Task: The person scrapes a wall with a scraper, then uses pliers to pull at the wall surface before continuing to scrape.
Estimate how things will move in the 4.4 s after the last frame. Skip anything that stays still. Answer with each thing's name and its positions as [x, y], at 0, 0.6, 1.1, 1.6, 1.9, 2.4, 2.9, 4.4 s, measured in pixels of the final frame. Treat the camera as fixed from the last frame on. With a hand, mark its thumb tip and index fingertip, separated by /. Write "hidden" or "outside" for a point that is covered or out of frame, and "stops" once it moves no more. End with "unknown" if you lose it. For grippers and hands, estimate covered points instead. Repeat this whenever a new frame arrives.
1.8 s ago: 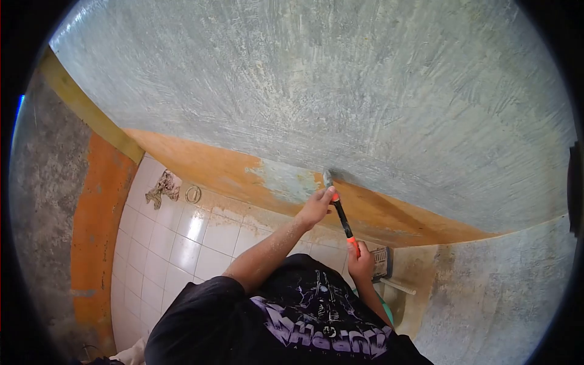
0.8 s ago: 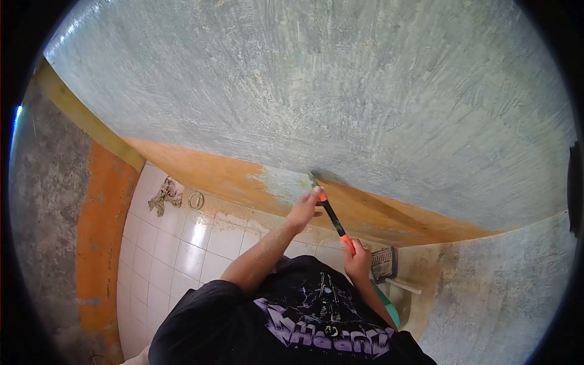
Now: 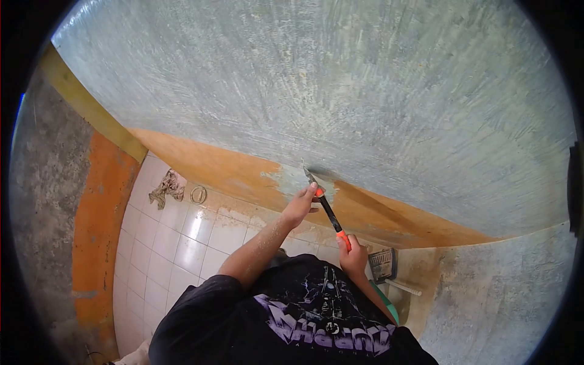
long scraper with black and orange handle: [327, 207] [321, 206] [323, 207] [315, 206] [305, 202] [306, 202] [281, 191] [274, 191]
left hand: [312, 183]/[322, 191] [312, 182]/[320, 192] [312, 183]/[320, 193] [306, 180]/[314, 191] [293, 175]/[303, 185] [294, 177]/[303, 188] [267, 168]/[279, 176] [261, 166]/[273, 176]
right hand: [339, 239]/[346, 241] [333, 239]/[337, 244] [334, 239]/[338, 244] [326, 239]/[332, 244] [316, 231]/[323, 237] [317, 232]/[324, 238] [294, 221]/[303, 226] [286, 224]/[290, 223]

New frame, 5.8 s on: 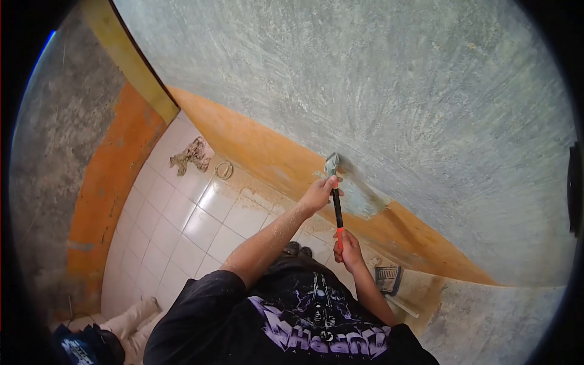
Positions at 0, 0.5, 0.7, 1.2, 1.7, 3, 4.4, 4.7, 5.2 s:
long scraper with black and orange handle: [337, 203] [333, 202] [330, 202] [329, 198] [323, 191] [330, 195] [314, 184] [325, 192] [317, 187]
left hand: [335, 176]/[341, 181] [331, 175]/[337, 181] [331, 176]/[336, 181] [327, 174]/[331, 181] [321, 169]/[327, 177] [328, 173]/[334, 183] [312, 160]/[317, 172] [322, 168]/[327, 180] [313, 163]/[319, 175]
right hand: [344, 230]/[336, 237] [338, 228]/[332, 239] [334, 228]/[327, 239] [331, 227]/[326, 238] [329, 223]/[324, 233] [335, 227]/[327, 237] [322, 215]/[317, 225] [329, 222]/[323, 233] [324, 217]/[320, 229]

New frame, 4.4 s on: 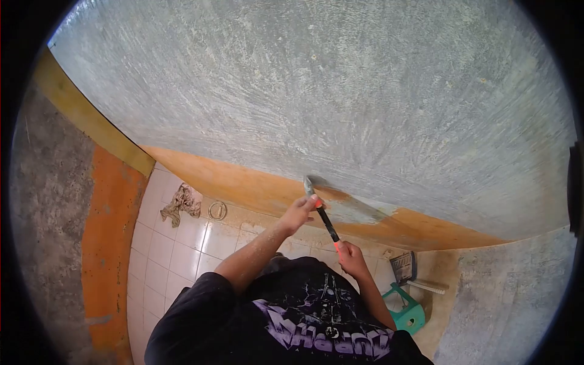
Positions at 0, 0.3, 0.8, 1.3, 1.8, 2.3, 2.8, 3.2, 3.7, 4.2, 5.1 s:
long scraper with black and orange handle: [324, 216] [337, 221] [328, 218] [310, 211] [287, 203] [276, 203] [266, 200] [260, 200] [255, 198] [258, 199] [342, 277]
left hand: [317, 196]/[324, 204] [329, 201]/[335, 209] [319, 198]/[326, 206] [299, 191]/[307, 199] [276, 183]/[285, 191] [263, 183]/[273, 191] [253, 180]/[264, 188] [246, 178]/[260, 187] [240, 176]/[254, 184] [245, 176]/[260, 184] [341, 257]/[343, 264]
right hand: [340, 243]/[337, 252] [349, 247]/[346, 258] [343, 244]/[341, 255] [328, 237]/[327, 248] [308, 231]/[309, 243] [291, 230]/[291, 241] [281, 227]/[282, 240] [277, 226]/[277, 239] [272, 224]/[274, 236] [273, 227]/[273, 240] [345, 305]/[342, 309]

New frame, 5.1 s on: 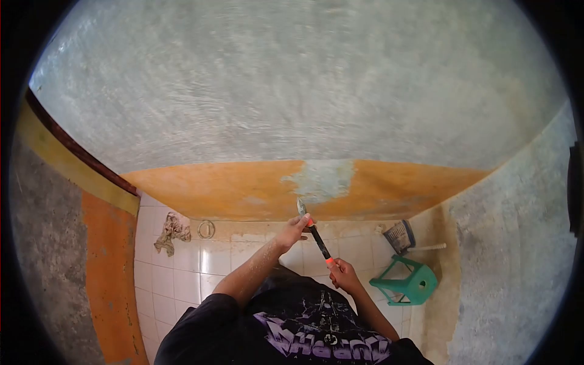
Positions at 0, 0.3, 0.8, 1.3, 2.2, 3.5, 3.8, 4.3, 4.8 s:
long scraper with black and orange handle: [317, 235] [369, 253] [404, 226] [423, 197] [474, 187] stops
left hand: [308, 214]/[314, 223] [364, 236]/[372, 241] [399, 204]/[403, 210] [418, 182]/[420, 186] [475, 177]/[472, 183] stops
right hand: [329, 264]/[329, 269] [376, 277]/[376, 282] [410, 250]/[407, 259] [432, 219]/[425, 224] [480, 200]/[479, 206] stops

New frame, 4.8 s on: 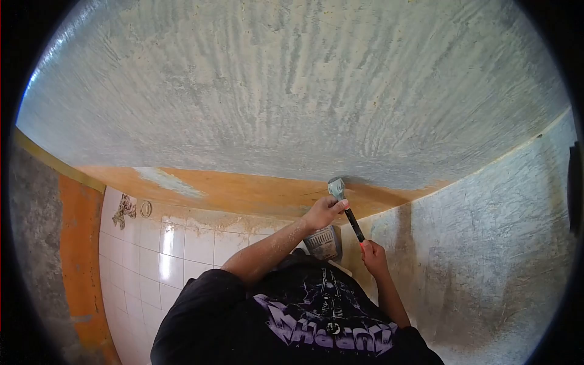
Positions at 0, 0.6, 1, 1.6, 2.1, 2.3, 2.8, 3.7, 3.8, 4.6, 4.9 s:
long scraper with black and orange handle: [350, 215] [343, 214] [340, 213] [333, 213] [303, 209] [290, 207] [244, 200] [225, 202] stops
left hand: [345, 202]/[344, 209] [338, 201]/[340, 206] [335, 201]/[336, 205] [325, 198]/[328, 205] [293, 194]/[299, 200] [279, 192]/[286, 198] [229, 185]/[239, 190] [211, 187]/[222, 194] stops
right hand: [365, 242]/[362, 253] [361, 240]/[360, 251] [359, 239]/[357, 250] [350, 237]/[351, 248] [324, 234]/[325, 245] [311, 232]/[313, 242] [262, 224]/[271, 235] [243, 230]/[245, 243] stops

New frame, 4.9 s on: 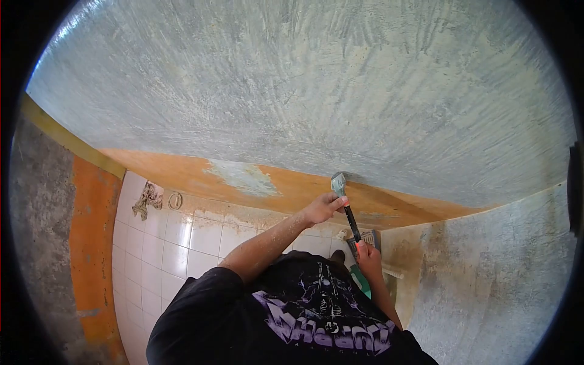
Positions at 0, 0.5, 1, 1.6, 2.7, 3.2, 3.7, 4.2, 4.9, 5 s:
long scraper with black and orange handle: [349, 213] [347, 212] [348, 212] [344, 210] [338, 210] [336, 210] [327, 207] [319, 206] stops
left hand: [346, 199]/[345, 207] [345, 196]/[346, 204] [343, 197]/[343, 205] [339, 196]/[339, 203] [333, 195]/[334, 201] [332, 194]/[333, 199] [320, 190]/[323, 196] [311, 190]/[316, 195] [302, 183]/[316, 187] [300, 183]/[315, 188]
right hand: [361, 243]/[358, 254] [361, 241]/[359, 253] [361, 240]/[359, 252] [359, 238]/[357, 250] [354, 237]/[352, 245] [350, 238]/[349, 248] [345, 235]/[345, 246] [336, 235]/[336, 246] [333, 240]/[330, 246] [333, 240]/[329, 245]

